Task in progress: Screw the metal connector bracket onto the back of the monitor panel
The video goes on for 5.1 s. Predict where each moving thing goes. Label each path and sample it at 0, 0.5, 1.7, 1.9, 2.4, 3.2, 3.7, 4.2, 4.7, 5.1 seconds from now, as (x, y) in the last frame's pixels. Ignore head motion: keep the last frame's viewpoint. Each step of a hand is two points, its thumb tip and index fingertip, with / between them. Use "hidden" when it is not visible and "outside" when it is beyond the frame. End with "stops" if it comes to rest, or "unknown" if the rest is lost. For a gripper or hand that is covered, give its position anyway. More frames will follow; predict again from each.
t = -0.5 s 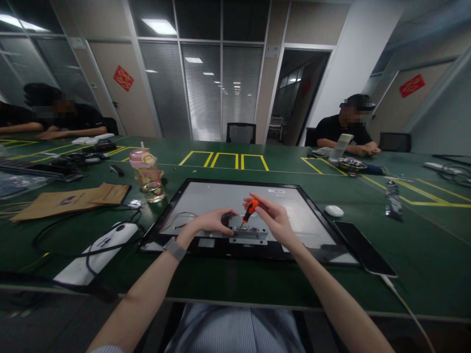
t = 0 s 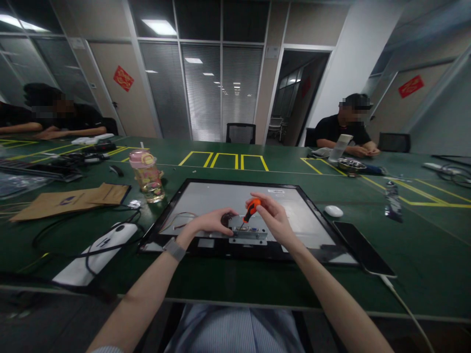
right hand: (257, 207)/(250, 199) (260, 204)/(252, 200) (259, 205)/(251, 200) (261, 204)/(250, 196) (258, 209)/(249, 196) (253, 211)/(252, 208) (257, 210)/(253, 208) (258, 206)/(252, 200) stops

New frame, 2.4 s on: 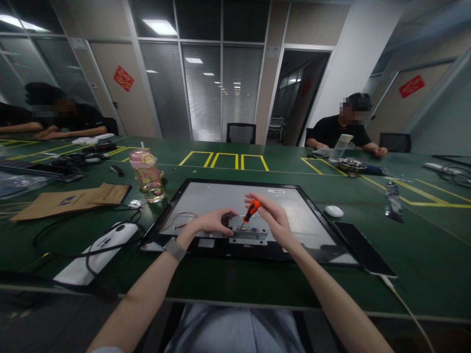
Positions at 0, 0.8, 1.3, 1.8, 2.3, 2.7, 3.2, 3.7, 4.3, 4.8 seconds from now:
right hand: (258, 209)/(250, 196) (254, 211)/(253, 209) (257, 210)/(253, 208) (258, 206)/(252, 200) (258, 206)/(251, 198) (258, 206)/(252, 201) (259, 206)/(253, 199) stops

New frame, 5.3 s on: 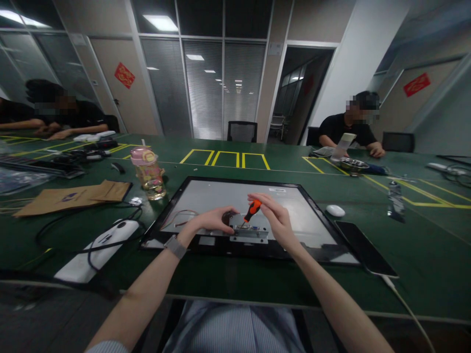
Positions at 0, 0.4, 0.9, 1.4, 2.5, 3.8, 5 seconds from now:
right hand: (261, 206)/(250, 198) (259, 206)/(250, 200) (253, 212)/(252, 209) (258, 209)/(251, 206) (258, 206)/(253, 197) (255, 206)/(252, 196) (262, 202)/(254, 195)

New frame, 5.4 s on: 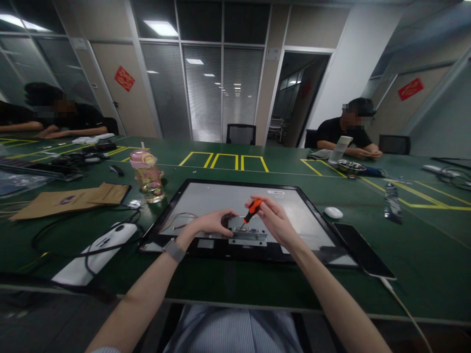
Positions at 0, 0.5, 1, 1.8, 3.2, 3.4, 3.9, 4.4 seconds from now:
right hand: (261, 204)/(251, 200) (257, 207)/(249, 200) (259, 207)/(248, 199) (257, 211)/(249, 196) (249, 214)/(246, 202) stops

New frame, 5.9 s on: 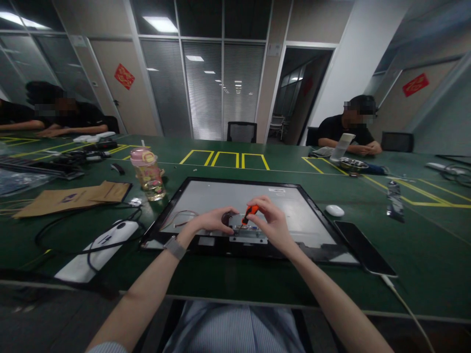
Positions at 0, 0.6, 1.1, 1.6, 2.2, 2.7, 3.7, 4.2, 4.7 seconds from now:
orange and black screwdriver: (248, 215) (250, 213) (251, 212) (252, 214) (251, 212) (249, 212) (271, 209) (267, 209) (267, 211)
right hand: (250, 215)/(247, 207) (254, 209)/(250, 200) (254, 209)/(251, 195) (254, 210)/(251, 197) (258, 209)/(253, 192) (255, 212)/(251, 191) (273, 199)/(275, 187) (266, 203)/(266, 193) (271, 195)/(267, 197)

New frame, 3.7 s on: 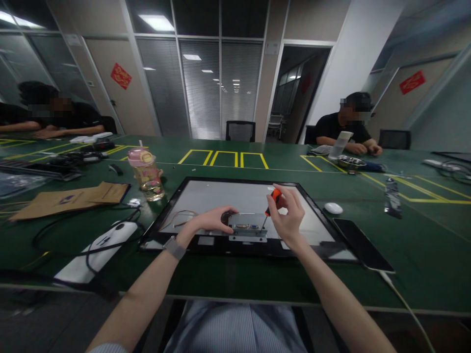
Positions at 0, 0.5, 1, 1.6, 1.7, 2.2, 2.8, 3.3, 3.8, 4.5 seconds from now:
right hand: (271, 197)/(273, 186) (264, 202)/(264, 192) (270, 194)/(266, 196) (272, 193)/(266, 197) (274, 191)/(266, 192) (275, 192)/(263, 192) (265, 200)/(261, 195) (270, 196)/(265, 199) (275, 197)/(265, 190) (266, 199)/(264, 197)

